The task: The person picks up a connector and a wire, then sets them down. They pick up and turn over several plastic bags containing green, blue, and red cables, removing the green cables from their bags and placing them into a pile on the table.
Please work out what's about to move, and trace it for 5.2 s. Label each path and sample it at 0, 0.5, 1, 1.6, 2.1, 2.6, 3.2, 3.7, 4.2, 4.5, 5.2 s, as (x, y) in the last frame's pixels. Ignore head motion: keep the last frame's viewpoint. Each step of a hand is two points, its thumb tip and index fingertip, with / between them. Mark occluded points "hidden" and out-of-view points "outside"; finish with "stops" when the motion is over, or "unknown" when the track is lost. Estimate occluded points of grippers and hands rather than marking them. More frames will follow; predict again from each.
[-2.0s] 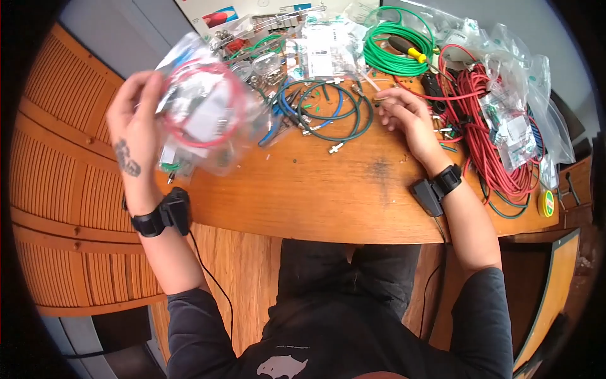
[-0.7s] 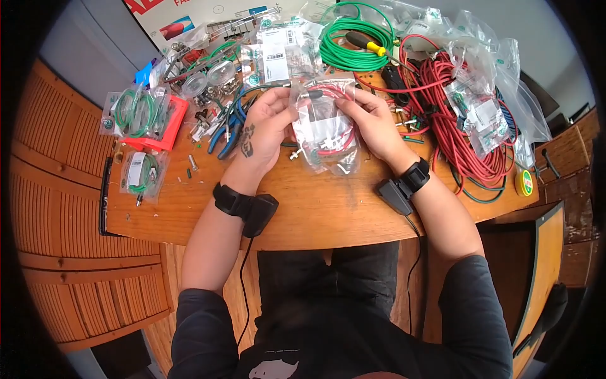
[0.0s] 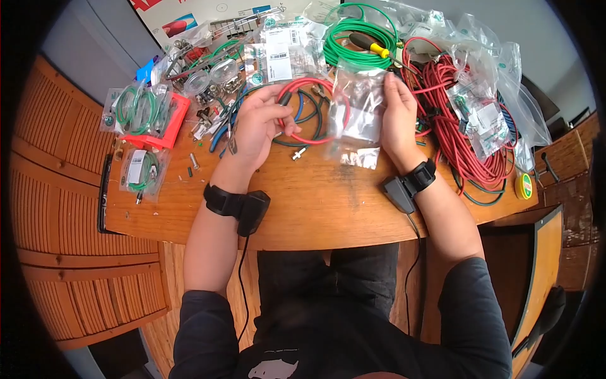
short red cable: (312, 111) (287, 120) (294, 139) (285, 120) (288, 132) stops
clear plastic bag with white label: (359, 116) (360, 113) (345, 151) (350, 150) (320, 138) (283, 38) stops
short green cable: (143, 169) (143, 169) (143, 169) (143, 169) (143, 169) (143, 169) (145, 171) (132, 160) (313, 96) (325, 97) (255, 91)
clear plastic bag with white label: (144, 170) (144, 170) (144, 170) (144, 170) (144, 170) (144, 170) (145, 172) (133, 163) (311, 101) (331, 105) (365, 82)
left hand: (286, 99)/(295, 88) (273, 94)/(273, 97) (283, 106)/(280, 95) (234, 91)/(230, 88) (312, 110)/(318, 110) (246, 31)/(253, 37) (148, 183)/(136, 168) (115, 156)/(113, 155) (282, 68)/(289, 67) (297, 90)/(298, 82) (219, 64)/(242, 66)
right hand: (387, 77)/(374, 75) (389, 76)/(377, 77) (346, 99)/(332, 105) (359, 94)/(350, 106) (353, 94)/(340, 95) (365, 92)/(348, 87) (355, 98)/(342, 91) (356, 98)/(343, 90) (359, 89)/(331, 83) (355, 90)/(339, 88) (399, 74)/(382, 71)

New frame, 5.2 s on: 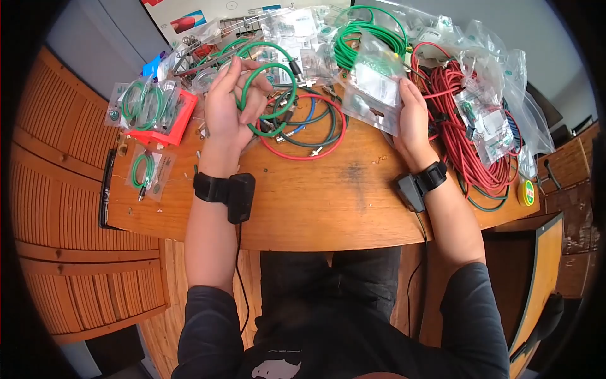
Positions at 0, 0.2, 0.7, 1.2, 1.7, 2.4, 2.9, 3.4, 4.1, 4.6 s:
short green cable: (268, 90) (296, 115) (320, 117) (312, 89) (264, 89) (279, 74) (301, 110) (310, 130) stops
clear plastic bag with white label: (375, 85) (385, 96) (374, 96) (376, 88) (382, 82) (359, 89) (372, 88) (329, 127) (299, 38) (299, 38)
left hand: (232, 62)/(255, 64) (261, 70)/(283, 81) (308, 92)/(303, 85) (280, 82)/(277, 76) (237, 67)/(234, 55) (243, 79)/(256, 68) (293, 150)/(294, 150) (314, 103)/(317, 104) (239, 72)/(247, 68) (149, 183)/(139, 169)
right hand: (409, 79)/(392, 75) (387, 84)/(357, 70) (389, 87)/(370, 73) (394, 83)/(378, 72) (400, 81)/(385, 72) (388, 84)/(376, 77) (405, 80)/(395, 75) (360, 106)/(345, 105) (383, 96)/(371, 86) (375, 98)/(363, 92)

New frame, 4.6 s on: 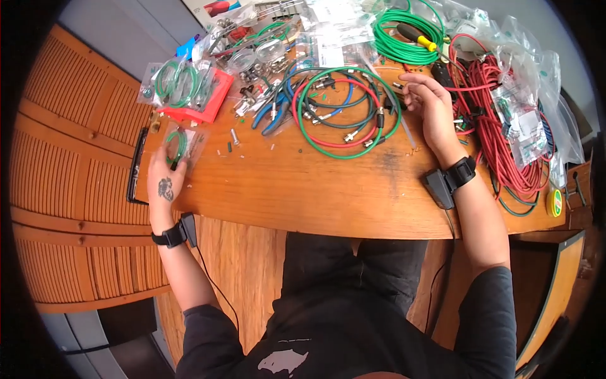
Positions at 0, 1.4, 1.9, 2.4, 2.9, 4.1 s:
short green cable: (175, 147) (390, 67) (360, 50) (352, 57) (354, 63) (305, 22)
clear plastic bag with white label: (183, 147) (392, 82) (391, 76) (414, 69) (434, 71) (439, 62)
left hand: (180, 159)/(171, 144) (361, 86)/(360, 80) (286, 43)/(281, 37) (267, 40)/(272, 33) (275, 31)/(281, 26) (236, 37)/(240, 41)
right hand: (413, 86)/(401, 79) (416, 72)/(404, 53) (408, 82)/(412, 53) (431, 71)/(432, 61) (445, 69)/(442, 60) (453, 70)/(451, 58)

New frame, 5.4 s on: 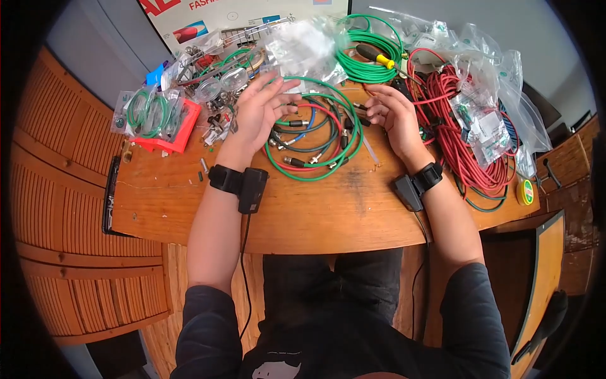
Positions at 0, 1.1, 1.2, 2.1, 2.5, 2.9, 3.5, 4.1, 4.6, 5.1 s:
short green cable: (149, 112) (257, 54) (345, 93) (333, 109) (326, 113) (314, 101) (232, 66) (282, 73) (305, 97) (311, 73)
clear plastic bag with white label: (144, 113) (260, 51) (346, 91) (342, 102) (337, 105) (333, 109) (359, 168) (302, 52) stops
left hand: (277, 80)/(280, 73) (248, 66)/(250, 60) (338, 127)/(337, 122) (315, 106)/(307, 94) (309, 102)/(308, 94) (294, 88)/(289, 87) (212, 78)/(223, 81) (252, 76)/(263, 81) (286, 87)/(286, 84) (241, 72)/(241, 78)
right hand: (382, 95)/(370, 88) (371, 96)/(331, 106) (388, 86)/(340, 95) (370, 98)/(339, 94) (375, 91)/(342, 85) (365, 99)/(345, 102) (349, 136)/(334, 111) (368, 98)/(356, 74) (375, 92)/(366, 85) (407, 80)/(400, 73)

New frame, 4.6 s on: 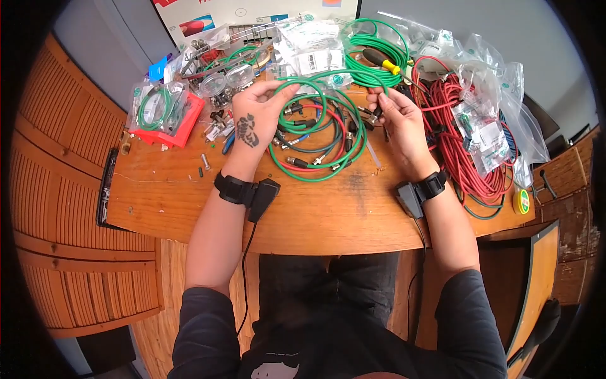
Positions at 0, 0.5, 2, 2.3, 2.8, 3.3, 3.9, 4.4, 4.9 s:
short green cable: (312, 98) (320, 74) (315, 93) (306, 98) (276, 98) stops
short green cable: (154, 107) (154, 107) (154, 107) (154, 107) (155, 101) (250, 90) (237, 105) (333, 106) (340, 112)
clear plastic bag with white label: (156, 107) (156, 107) (156, 107) (156, 107) (155, 103) (250, 95) (236, 108) (327, 117) (340, 125)
left hand: (295, 87)/(294, 83) (250, 68)/(249, 74) (278, 102)/(304, 91) (284, 115)/(297, 111) (166, 102)/(160, 105) (226, 60)/(227, 56) (225, 92)/(217, 81) (309, 99)/(299, 93) (338, 115)/(340, 113)
right hand: (381, 97)/(373, 89) (413, 87)/(406, 79) (381, 96)/(374, 85) (373, 107)/(364, 115) (373, 105)/(364, 114) (367, 109)/(354, 118) (369, 111)/(356, 117) (360, 115)/(352, 112) (372, 104)/(359, 102)

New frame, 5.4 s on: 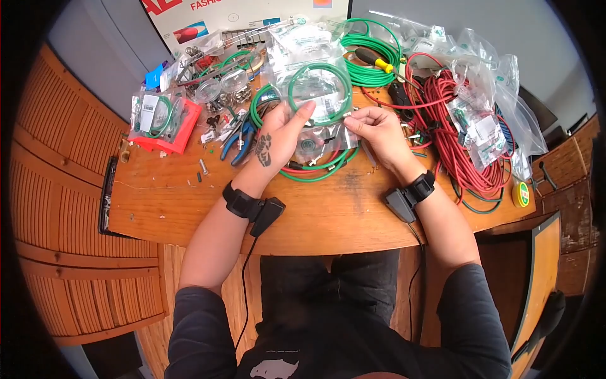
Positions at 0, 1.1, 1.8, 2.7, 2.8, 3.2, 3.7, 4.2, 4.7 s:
short green cable: (318, 94) (320, 100) (319, 114) (297, 90) (295, 89) (297, 98) (313, 98) (332, 105) (302, 99)
clear plastic bag with white label: (319, 109) (322, 114) (318, 126) (297, 114) (295, 113) (293, 116) (299, 100) (322, 112) (291, 114)
left hand: (313, 105)/(316, 100) (324, 119)/(325, 104) (332, 139)/(334, 119) (279, 88)/(288, 95) (280, 89)/(287, 91) (294, 103)/(294, 98) (321, 119)/(287, 73) (321, 117)/(300, 79) (257, 88)/(258, 87)
right hand: (347, 122)/(343, 120) (350, 114)/(339, 111) (351, 118)/(344, 114) (389, 91)/(381, 91) (387, 91)/(378, 92) (334, 143)/(332, 132) (342, 136)/(341, 129) (356, 128)/(352, 119) (371, 101)/(358, 87)

